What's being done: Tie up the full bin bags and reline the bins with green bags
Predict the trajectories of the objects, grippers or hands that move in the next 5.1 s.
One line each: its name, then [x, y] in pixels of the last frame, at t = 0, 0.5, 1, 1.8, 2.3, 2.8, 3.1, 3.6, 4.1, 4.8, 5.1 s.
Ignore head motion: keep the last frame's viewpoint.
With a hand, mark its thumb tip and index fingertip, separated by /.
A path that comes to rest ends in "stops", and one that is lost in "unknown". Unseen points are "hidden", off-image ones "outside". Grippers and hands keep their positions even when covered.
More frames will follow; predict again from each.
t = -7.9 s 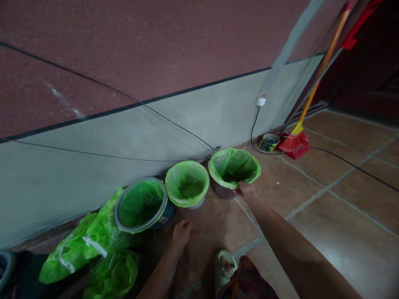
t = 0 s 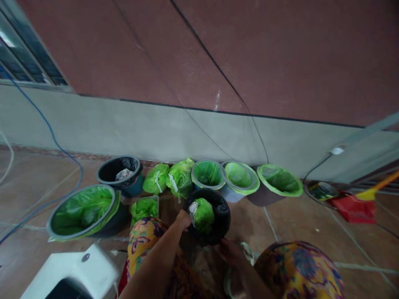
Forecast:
black bin bag with red drawstring: hidden [207, 214] [208, 214] [209, 213] [209, 212] [208, 214] [208, 213] [211, 213] [214, 212] stops

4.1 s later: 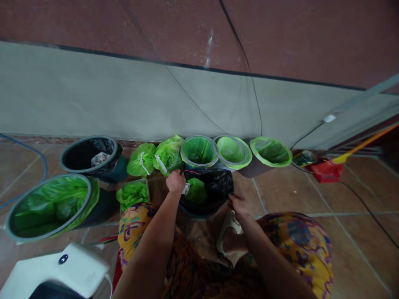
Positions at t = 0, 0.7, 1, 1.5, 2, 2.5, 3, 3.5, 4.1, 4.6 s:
black bin bag with red drawstring: [206, 191] [206, 189] [206, 189] [204, 188] [201, 191] [200, 195] stops
left hand: [182, 174]/[181, 175] [187, 179]/[189, 175] [187, 172]/[188, 175] [186, 169]/[187, 172] [194, 161]/[200, 162] [202, 169]/[206, 172] [204, 171]/[203, 160] [207, 178]/[210, 184] [203, 179]/[208, 183] [209, 186]/[212, 189]
right hand: [228, 194]/[230, 195] [218, 202]/[219, 202] [220, 195]/[221, 199] [219, 197]/[224, 191] [226, 180]/[227, 174] [223, 177]/[224, 172] [196, 179]/[195, 179] [216, 170]/[216, 173] [225, 195]/[227, 204] [215, 164]/[219, 173]

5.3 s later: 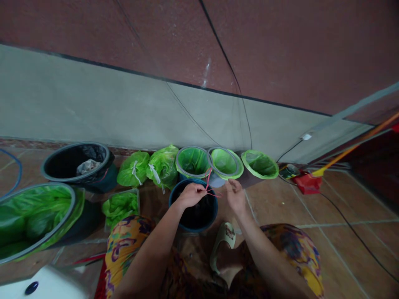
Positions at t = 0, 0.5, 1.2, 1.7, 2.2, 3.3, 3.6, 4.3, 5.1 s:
left hand: [207, 192]/[206, 198] [203, 192]/[204, 194] [204, 194]/[204, 198] [204, 187]/[207, 189] [192, 187]/[191, 190] [205, 195]/[205, 200] [203, 196]/[204, 198] [197, 192]/[204, 189] [199, 191]/[201, 195]
right hand: [223, 183]/[224, 181] [198, 208]/[196, 212] [201, 197]/[201, 194] [204, 189]/[204, 190] [210, 196]/[210, 200] [206, 193]/[202, 186] [206, 196]/[202, 199] [207, 191]/[202, 189] [207, 192]/[204, 195]

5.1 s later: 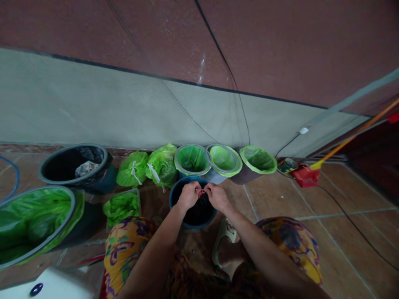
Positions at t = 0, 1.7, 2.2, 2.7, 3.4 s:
black bin bag with red drawstring: [197, 207] [188, 190] [148, 157] [144, 165] [149, 161]
left hand: [198, 189]/[201, 193] [187, 183]/[176, 166] [144, 171]/[142, 172] [147, 177]/[145, 170] [135, 191]/[132, 185]
right hand: [207, 189]/[204, 192] [194, 171]/[191, 166] [142, 142]/[142, 142] [159, 160]/[159, 153] [153, 169]/[155, 164]

